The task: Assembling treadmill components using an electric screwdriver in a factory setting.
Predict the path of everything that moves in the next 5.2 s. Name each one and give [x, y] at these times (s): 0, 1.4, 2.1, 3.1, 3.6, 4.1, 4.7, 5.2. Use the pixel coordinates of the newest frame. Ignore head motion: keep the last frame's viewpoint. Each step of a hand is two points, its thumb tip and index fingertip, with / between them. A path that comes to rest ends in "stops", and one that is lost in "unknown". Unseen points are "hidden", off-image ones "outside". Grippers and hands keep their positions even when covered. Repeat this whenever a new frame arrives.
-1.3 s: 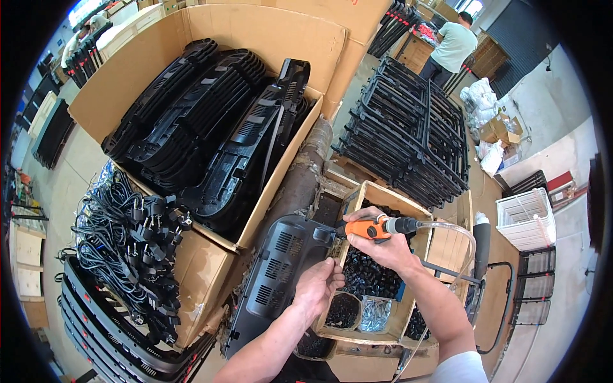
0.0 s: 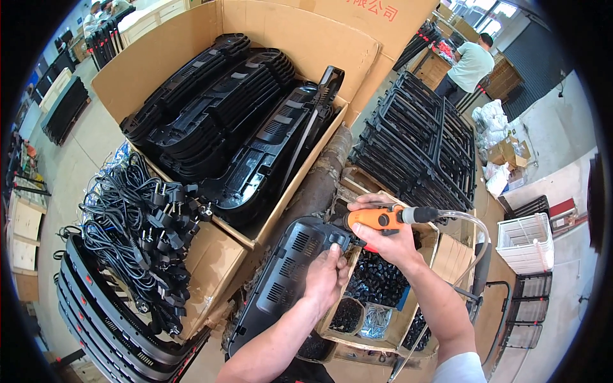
orange powered screwdriver: [381, 218] [372, 244] [326, 224] [415, 311] [442, 322] [424, 326] [402, 290] [402, 290]
small black plastic fittings: hidden hidden hidden hidden hidden hidden [356, 290] [338, 330]
left hand: [334, 245]/[341, 252] [302, 240]/[314, 240] [312, 274]/[325, 273] [312, 346]/[317, 345] [344, 336]/[340, 336] [358, 276]/[362, 263] [359, 282]/[360, 282] [339, 326]/[340, 323]
right hand: [356, 227]/[361, 201] [343, 255]/[347, 224] [300, 241]/[300, 219] [386, 319]/[402, 286] [432, 322]/[442, 305] [416, 325]/[423, 311] [378, 305]/[376, 306] [367, 319]/[371, 316]

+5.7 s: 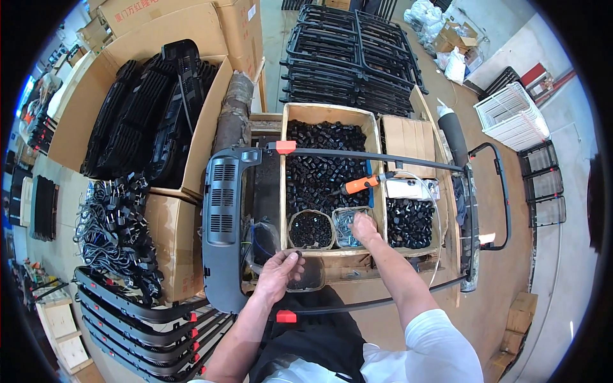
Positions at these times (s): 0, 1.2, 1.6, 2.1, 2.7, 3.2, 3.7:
small black plastic fittings: [297, 256] [288, 252] [267, 256] [250, 264] [230, 273] [238, 248] hidden
left hand: [293, 253]/[298, 252] [289, 253]/[295, 257] [264, 255]/[274, 256] [236, 308]/[237, 296] [224, 277]/[233, 270] [233, 250]/[245, 247] [224, 225]/[241, 222]
right hand: [350, 223]/[356, 220] [303, 253]/[298, 247] [273, 264]/[271, 249] [220, 273]/[213, 262] [225, 248]/[223, 248] [236, 238]/[234, 238] [224, 210]/[219, 198]

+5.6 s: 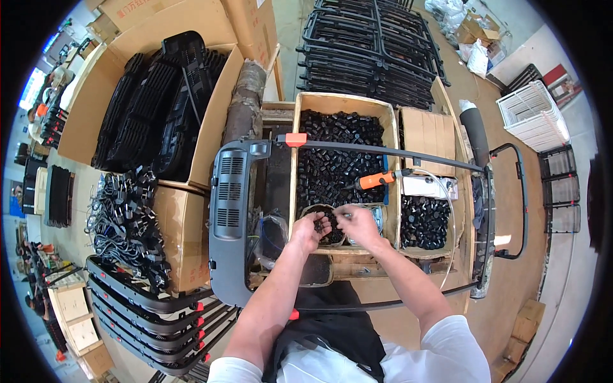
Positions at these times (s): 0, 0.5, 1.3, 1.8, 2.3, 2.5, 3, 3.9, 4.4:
orange powered screwdriver: [375, 180] [374, 178] [385, 203] [301, 221] [267, 209] [255, 203] [219, 176] [194, 159] [198, 175]
handful of small black screws: [320, 225] [322, 230] [307, 229] [276, 226] [263, 216] [258, 210] [256, 204] [245, 208] [239, 210]
left hand: [313, 212]/[323, 213] [321, 218]/[329, 221] [300, 219]/[311, 218] [270, 214]/[277, 213] [254, 204]/[263, 200] [247, 198]/[257, 194] [243, 194]/[253, 187] [236, 205]/[246, 200] [227, 199]/[236, 195]
right hand: [339, 220]/[336, 212] [362, 178]/[371, 174] [372, 204]/[385, 181] [303, 228]/[314, 195] [274, 214]/[288, 183] [265, 209]/[276, 178] [230, 183]/[236, 153] [204, 168]/[206, 149] [209, 183]/[212, 153]

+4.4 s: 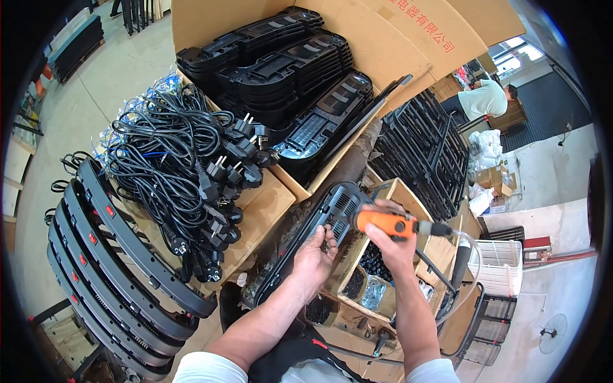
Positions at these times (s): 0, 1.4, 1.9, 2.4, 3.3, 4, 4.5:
orange powered screwdriver: [387, 224] [362, 211] [371, 273] [359, 301] [321, 289] [335, 323] [324, 315]
handful of small black screws: [325, 243] hidden hidden [298, 290] hidden hidden [283, 301]
left hand: [320, 227]/[329, 229] [325, 269]/[333, 266] [293, 266]/[306, 265] [289, 277]/[302, 275] [294, 303]/[304, 304] [275, 291]/[285, 293] [275, 287]/[286, 283]
right hand: [367, 226]/[377, 202] [344, 218]/[350, 202] [352, 275]/[362, 246] [339, 304]/[350, 276] [303, 290]/[308, 275] [320, 324]/[329, 297] [308, 315]/[317, 290]

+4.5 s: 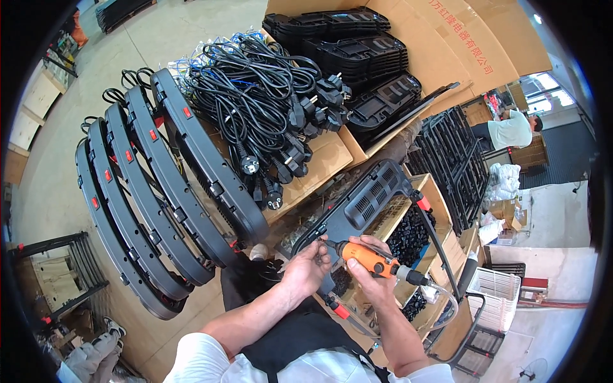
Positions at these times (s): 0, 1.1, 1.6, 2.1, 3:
orange powered screwdriver: [371, 260] [440, 335] [372, 367] [357, 303] [357, 303]
black treadmill frame with vented cover: [349, 212] [349, 212] [349, 212] [337, 201] [310, 198]
left hand: [315, 240]/[325, 238] [374, 260]/[379, 256] [372, 292]/[365, 288] [350, 314]/[329, 308] [317, 309]/[318, 308]
right hand: [351, 264]/[364, 239] [420, 339]/[435, 326] [366, 364]/[366, 362] [338, 332]/[328, 333] [461, 234]/[457, 238]

